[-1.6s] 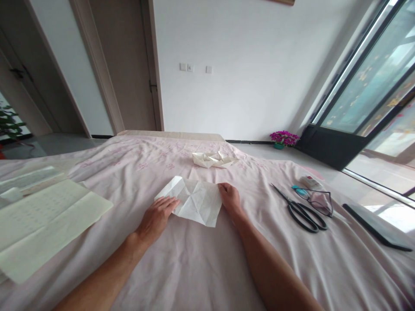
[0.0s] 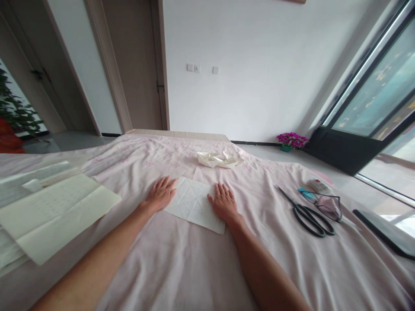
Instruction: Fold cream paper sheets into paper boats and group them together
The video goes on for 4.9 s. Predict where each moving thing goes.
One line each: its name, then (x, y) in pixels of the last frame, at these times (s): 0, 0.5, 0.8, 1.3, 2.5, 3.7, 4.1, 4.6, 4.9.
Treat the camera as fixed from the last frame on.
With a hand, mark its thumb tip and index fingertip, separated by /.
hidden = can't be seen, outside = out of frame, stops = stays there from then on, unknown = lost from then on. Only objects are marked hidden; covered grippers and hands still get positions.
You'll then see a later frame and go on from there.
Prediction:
creased cream paper sheet: (193, 204) (194, 203) (195, 203) (201, 205) (198, 204) (198, 204) (201, 192) (196, 188) (199, 184)
left hand: (175, 190)/(175, 180) (158, 204)/(164, 192) (152, 204)/(158, 193) (201, 199)/(200, 188) (182, 217)/(197, 205) (182, 198)/(187, 188) (181, 191)/(187, 183) (181, 193)/(180, 183) (191, 202)/(189, 194)

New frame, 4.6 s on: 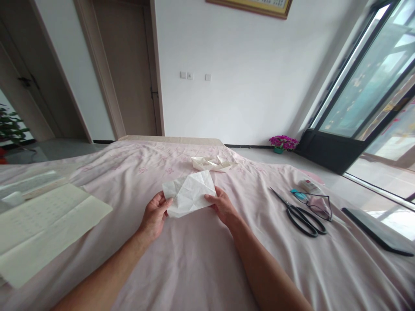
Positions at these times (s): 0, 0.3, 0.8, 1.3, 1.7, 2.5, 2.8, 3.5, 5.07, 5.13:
creased cream paper sheet: (190, 194) (194, 190) (189, 194) (188, 211) (187, 202) (185, 197) (185, 199) (185, 197) (186, 192) (187, 189)
left hand: (175, 199)/(174, 189) (185, 208)/(184, 200) (174, 199)/(163, 182) (173, 219)/(185, 214) (175, 212)/(178, 209) (176, 200)/(170, 207) (174, 203)/(171, 205) (187, 211)/(192, 199) (177, 192)/(171, 179) (177, 190)/(171, 178)
right hand: (207, 196)/(205, 188) (211, 189)/(211, 185) (200, 197)/(199, 196) (199, 214)/(192, 209) (198, 209)/(197, 210) (199, 199)/(203, 204) (199, 200)/(203, 204) (188, 207)/(187, 194) (195, 204)/(197, 192) (196, 202)/(197, 195)

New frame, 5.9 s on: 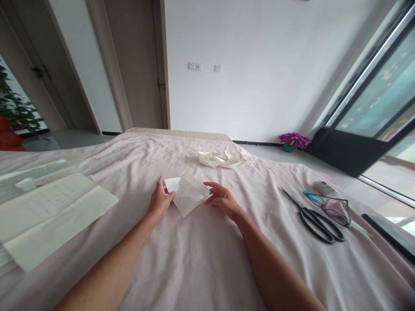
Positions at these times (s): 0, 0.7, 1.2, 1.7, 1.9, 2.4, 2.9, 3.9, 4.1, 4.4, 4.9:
creased cream paper sheet: (187, 194) (185, 194) (184, 191) (182, 191) (182, 190) (182, 191) (187, 196) (184, 215) (187, 215) (187, 217) (186, 219)
left hand: (175, 191)/(162, 176) (174, 197)/(178, 186) (169, 209)/(181, 202) (167, 207)/(178, 202) (166, 207)/(178, 201) (169, 207)/(178, 204) (171, 207)/(180, 203) (156, 196)/(170, 195) (173, 209)/(181, 207) (177, 213)/(181, 211) (177, 212)/(181, 203)
right hand: (211, 201)/(203, 185) (194, 210)/(187, 204) (195, 203)/(196, 209) (193, 196)/(202, 203) (194, 195)/(200, 202) (193, 194)/(198, 199) (183, 197)/(187, 212) (199, 200)/(203, 198) (200, 200)/(201, 196) (202, 199)/(196, 196) (196, 202)/(189, 201)

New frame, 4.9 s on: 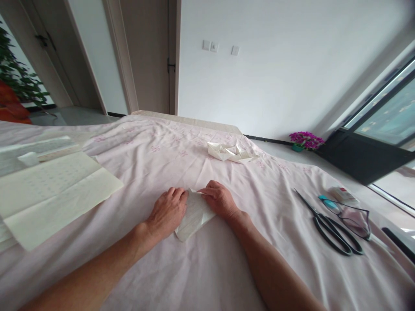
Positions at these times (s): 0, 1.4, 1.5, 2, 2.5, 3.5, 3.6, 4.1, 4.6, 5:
creased cream paper sheet: (194, 213) (193, 216) (194, 217) (195, 218) (199, 215) (202, 201) stops
left hand: (185, 204)/(189, 195) (184, 201)/(191, 195) (184, 202)/(193, 195) (183, 204)/(199, 200) (186, 206)/(194, 209) (187, 213)/(190, 213) (188, 212)/(190, 212) (188, 207)/(187, 210) (187, 206)/(185, 209) (190, 207)/(192, 207)
right hand: (205, 196)/(197, 194) (206, 199)/(197, 200) (204, 202)/(198, 201) (219, 216)/(205, 204) (203, 241)/(201, 212) (211, 211)/(213, 219) (212, 207)/(214, 216) (208, 205)/(212, 211) (209, 201)/(212, 206) (210, 201)/(213, 206)

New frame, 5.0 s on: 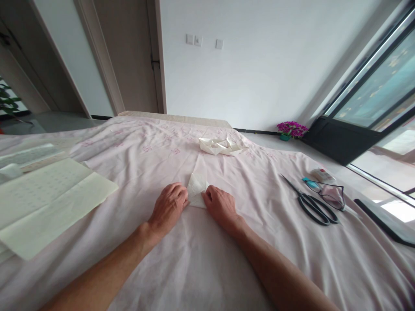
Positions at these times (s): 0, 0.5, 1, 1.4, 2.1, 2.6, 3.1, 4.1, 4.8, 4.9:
creased cream paper sheet: (196, 191) (198, 191) (200, 190) (198, 188) (205, 194) (197, 188) stops
left hand: (186, 201)/(188, 200) (188, 200)/(196, 197) (191, 208)/(202, 197) (195, 212)/(202, 197) (193, 206)/(199, 201) (198, 200)/(205, 200) (191, 204)/(197, 197) (200, 207)/(206, 193) stops
right hand: (205, 193)/(208, 197) (206, 193)/(209, 196) (207, 192)/(211, 194) (203, 200)/(206, 186) (217, 194)/(220, 193) (208, 179)/(206, 178) (198, 213)/(197, 205) (207, 214)/(202, 201) (208, 185)/(205, 174) (209, 184)/(204, 175)

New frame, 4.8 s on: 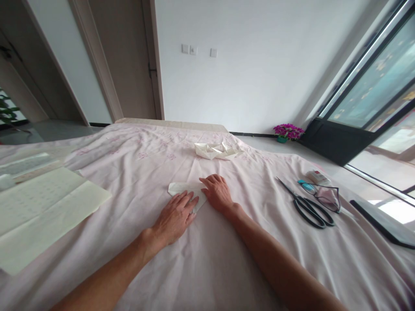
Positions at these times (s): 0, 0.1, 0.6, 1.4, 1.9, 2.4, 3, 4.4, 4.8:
creased cream paper sheet: (191, 191) (191, 191) (190, 193) (192, 196) (193, 198) (192, 196) (193, 183) (189, 191) (190, 191)
left hand: (194, 213)/(200, 200) (195, 214)/(200, 200) (193, 211)/(200, 201) (195, 210)/(193, 194) (183, 201)/(183, 198) (179, 197)/(181, 183) (174, 183)/(177, 187) (170, 194)/(167, 199) (170, 195)/(171, 192)
right hand: (203, 190)/(199, 179) (204, 189)/(199, 180) (203, 193)/(195, 191) (200, 202)/(198, 199) (207, 196)/(210, 200) (207, 195)/(205, 184) (209, 182)/(208, 184) (207, 193)/(212, 194) (207, 194)/(212, 194)

